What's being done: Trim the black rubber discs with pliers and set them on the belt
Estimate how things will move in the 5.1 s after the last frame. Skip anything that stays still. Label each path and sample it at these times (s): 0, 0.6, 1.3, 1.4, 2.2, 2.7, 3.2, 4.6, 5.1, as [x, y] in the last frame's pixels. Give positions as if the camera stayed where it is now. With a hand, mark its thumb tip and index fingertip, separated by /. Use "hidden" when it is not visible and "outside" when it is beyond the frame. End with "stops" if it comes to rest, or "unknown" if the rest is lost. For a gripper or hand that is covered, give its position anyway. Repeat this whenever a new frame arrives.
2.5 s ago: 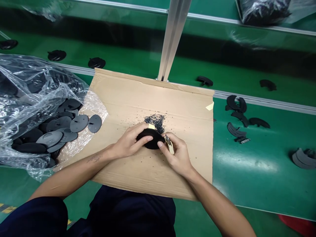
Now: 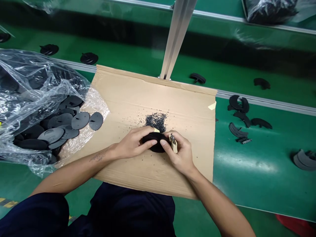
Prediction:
small pliers with yellow-taped handles: [173, 143] [174, 142] [174, 142] [174, 142] [174, 142] [175, 139] [176, 138] [168, 146] [171, 150]
curved black piece with stem: hidden hidden hidden hidden hidden [147, 133] [149, 130] [151, 138] [152, 139]
left hand: [157, 141]/[158, 137] [157, 139]/[156, 137] [157, 140]/[155, 137] [157, 140]/[155, 137] [156, 139]/[156, 137] [156, 135]/[155, 130] [154, 130]/[155, 126] [155, 140]/[160, 133] [157, 145]/[161, 136]
right hand: [159, 139]/[163, 140] [161, 138]/[163, 138] [161, 138]/[163, 138] [161, 138]/[163, 138] [161, 138]/[163, 138] [162, 137]/[164, 137] [162, 135]/[166, 140] [161, 142]/[158, 138] [159, 145]/[157, 143]

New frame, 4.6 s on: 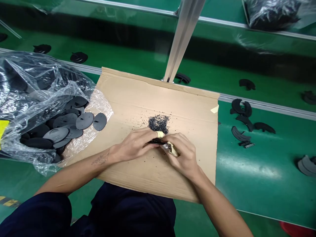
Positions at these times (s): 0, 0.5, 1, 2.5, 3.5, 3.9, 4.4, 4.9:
small pliers with yellow-taped handles: [170, 149] [174, 152] [173, 152] [170, 155] [176, 150] [177, 151] [179, 150] [206, 131]
black oval rubber disc: [158, 142] [158, 145] [158, 146] [153, 157] [153, 151] [156, 149] [163, 149] [186, 126]
curved black piece with stem: [154, 140] [156, 142] [153, 142] [144, 157] [151, 149] [148, 150] [149, 142] [149, 137]
left hand: [158, 143]/[163, 136] [160, 148]/[165, 138] [160, 148]/[164, 140] [157, 151]/[158, 151] [159, 146]/[158, 143] [156, 139]/[155, 139] [150, 122]/[151, 128] [150, 119]/[149, 123]
right hand: [164, 144]/[161, 141] [162, 147]/[160, 145] [160, 147]/[160, 147] [158, 154]/[158, 154] [160, 149]/[162, 146] [162, 149]/[163, 149] [163, 149]/[165, 150] [188, 129]/[190, 125]

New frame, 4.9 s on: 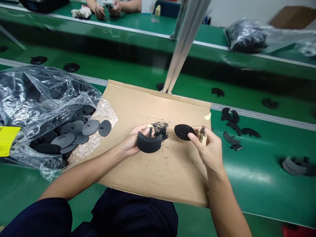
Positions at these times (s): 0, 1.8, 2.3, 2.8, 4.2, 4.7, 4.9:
small pliers with yellow-taped handles: [202, 136] [266, 170] [191, 129] [192, 140] [187, 143] [177, 149] [177, 150]
black oval rubber disc: [185, 132] [186, 141] [186, 141] [184, 143] [171, 144] [161, 146] [160, 147]
curved black piece with stem: [149, 143] [303, 187] stops
curved black piece with stem: [161, 86] [161, 86] [161, 86] [156, 87] [155, 134] [156, 143] [157, 143]
left hand: [154, 126]/[153, 129] [167, 203]/[166, 186] unknown
right hand: [187, 134]/[188, 131] [258, 164]/[253, 158] [190, 129]/[188, 127] [186, 143]/[188, 138] [174, 144]/[175, 141] [165, 146]/[166, 144] [165, 147]/[166, 144]

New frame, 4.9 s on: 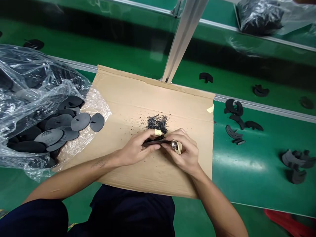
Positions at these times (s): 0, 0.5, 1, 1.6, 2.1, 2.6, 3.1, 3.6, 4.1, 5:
small pliers with yellow-taped handles: [176, 147] [175, 148] [172, 145] [173, 144] [169, 147] [169, 149] [178, 140] [191, 135] [171, 144] [174, 141]
black oval rubber disc: [157, 142] [157, 144] [155, 140] [155, 141] [153, 141] [152, 142] [161, 135] [174, 124] [155, 139] [155, 137]
curved black piece with stem: [154, 139] [152, 140] [150, 137] [151, 136] [151, 138] [145, 140] [150, 142] [152, 139] [149, 135] [149, 136]
left hand: [160, 145]/[161, 135] [160, 146]/[158, 139] [157, 141]/[156, 136] [157, 138]/[157, 135] [159, 144]/[161, 138] [157, 142]/[156, 140] [158, 141]/[160, 128] [156, 136]/[158, 123] [158, 139]/[160, 128] [158, 138]/[162, 131]
right hand: [163, 143]/[164, 140] [161, 144]/[163, 142] [158, 145]/[162, 138] [159, 141]/[162, 140] [161, 143]/[160, 143] [159, 146]/[158, 144] [167, 137]/[169, 139] [178, 128]/[179, 131] [162, 139]/[163, 140] [161, 137]/[166, 138]

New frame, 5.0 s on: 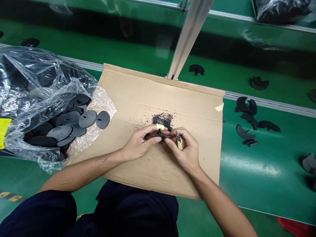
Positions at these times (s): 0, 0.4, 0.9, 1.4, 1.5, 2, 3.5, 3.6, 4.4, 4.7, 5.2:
small pliers with yellow-taped handles: [179, 140] [177, 146] [176, 148] [178, 145] [181, 141] [174, 142] [181, 142] [177, 146] [176, 151] [176, 155] [175, 156]
black oval rubber disc: [159, 136] [159, 138] [158, 140] [160, 138] [159, 138] [155, 140] [158, 138] [158, 142] [155, 146] [161, 143] [163, 140]
curved black piece with stem: [154, 134] [154, 135] [154, 137] [153, 136] [153, 135] [151, 139] [154, 136] [154, 140] [155, 144] [158, 141] [159, 138]
left hand: [163, 137]/[167, 129] [164, 140]/[167, 132] [163, 143]/[166, 137] [163, 142]/[165, 132] [163, 140]/[163, 131] [162, 142]/[165, 137] [162, 140]/[164, 134] [164, 145]/[164, 139] [165, 150]/[163, 144] [163, 146]/[166, 139] [161, 139]/[166, 133]
right hand: [166, 136]/[171, 137] [166, 141]/[167, 141] [164, 143]/[165, 143] [166, 140]/[168, 140] [167, 138]/[170, 136] [171, 141]/[166, 137] [169, 140]/[169, 136] [165, 143]/[166, 142] [163, 146]/[163, 147] [168, 146]/[165, 143] [169, 145]/[167, 142]

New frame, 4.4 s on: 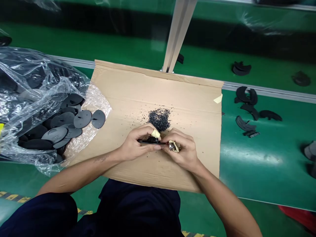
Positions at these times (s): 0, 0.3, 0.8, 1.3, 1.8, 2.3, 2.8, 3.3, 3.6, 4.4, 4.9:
small pliers with yellow-taped handles: [173, 146] [173, 150] [172, 151] [175, 143] [172, 142] [176, 146] [174, 145] [181, 136] [179, 137] [168, 139] [166, 140]
black oval rubber disc: [152, 143] [157, 139] [159, 136] [164, 149] [161, 138] [163, 142] [163, 142] [158, 129] [159, 128] [157, 125] [158, 129]
curved black piece with stem: [152, 140] [154, 137] [156, 134] [161, 145] [159, 137] [160, 142] [160, 138] [154, 127] [154, 126] [152, 129] [153, 132]
left hand: [162, 146]/[160, 140] [160, 142]/[162, 134] [157, 135]/[162, 129] [160, 146]/[168, 135] [160, 144]/[164, 123] [161, 149]/[170, 125] [164, 147]/[170, 128] [155, 127]/[155, 117] [156, 130]/[153, 113] [159, 133]/[155, 127] [159, 136]/[158, 129]
right hand: [160, 142]/[161, 143] [165, 141]/[162, 139] [166, 141]/[164, 138] [162, 141]/[163, 141] [163, 139]/[162, 137] [163, 142]/[163, 140] [162, 140]/[161, 138] [171, 130]/[170, 131] [167, 132]/[169, 135] [164, 135]/[163, 137] [160, 137]/[159, 138]

